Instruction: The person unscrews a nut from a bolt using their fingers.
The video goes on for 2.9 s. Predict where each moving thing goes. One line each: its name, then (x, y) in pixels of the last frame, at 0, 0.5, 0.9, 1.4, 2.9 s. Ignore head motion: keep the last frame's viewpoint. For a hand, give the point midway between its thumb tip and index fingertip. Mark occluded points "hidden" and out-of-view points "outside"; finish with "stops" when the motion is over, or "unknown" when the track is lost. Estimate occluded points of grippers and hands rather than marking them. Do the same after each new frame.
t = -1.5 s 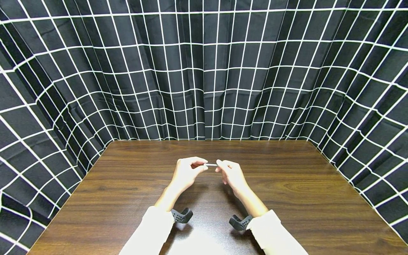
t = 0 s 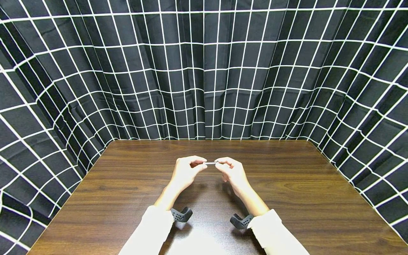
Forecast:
silver metal bolt: (209, 163) (209, 163) (209, 163) (208, 163) (205, 181)
small metal nut: (217, 163) (217, 163) (217, 163) (217, 164) (219, 181)
left hand: (210, 164) (210, 163) (209, 163) (208, 164) (206, 180)
right hand: (220, 164) (220, 164) (220, 164) (220, 166) (222, 182)

